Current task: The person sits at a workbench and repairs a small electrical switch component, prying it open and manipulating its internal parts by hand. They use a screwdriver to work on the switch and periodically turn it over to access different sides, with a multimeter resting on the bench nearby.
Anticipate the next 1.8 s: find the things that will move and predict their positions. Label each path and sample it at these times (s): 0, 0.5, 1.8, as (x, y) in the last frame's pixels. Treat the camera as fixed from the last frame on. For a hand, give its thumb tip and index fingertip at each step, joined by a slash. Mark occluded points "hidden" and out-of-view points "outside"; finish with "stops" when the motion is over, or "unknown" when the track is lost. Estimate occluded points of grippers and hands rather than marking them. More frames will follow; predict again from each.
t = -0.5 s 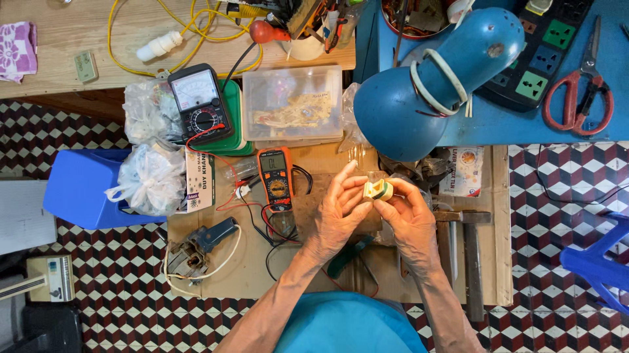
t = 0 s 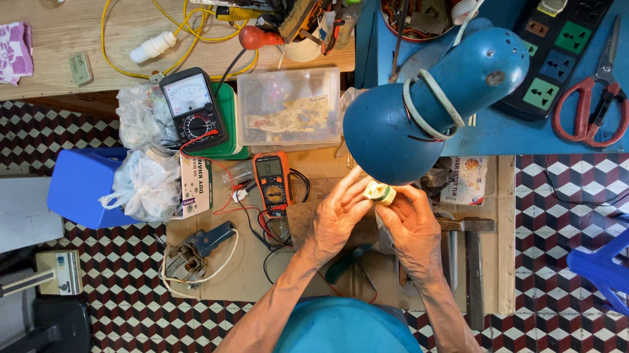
left hand: (366, 204)/(360, 167) (366, 196)/(365, 164) (355, 209)/(349, 173)

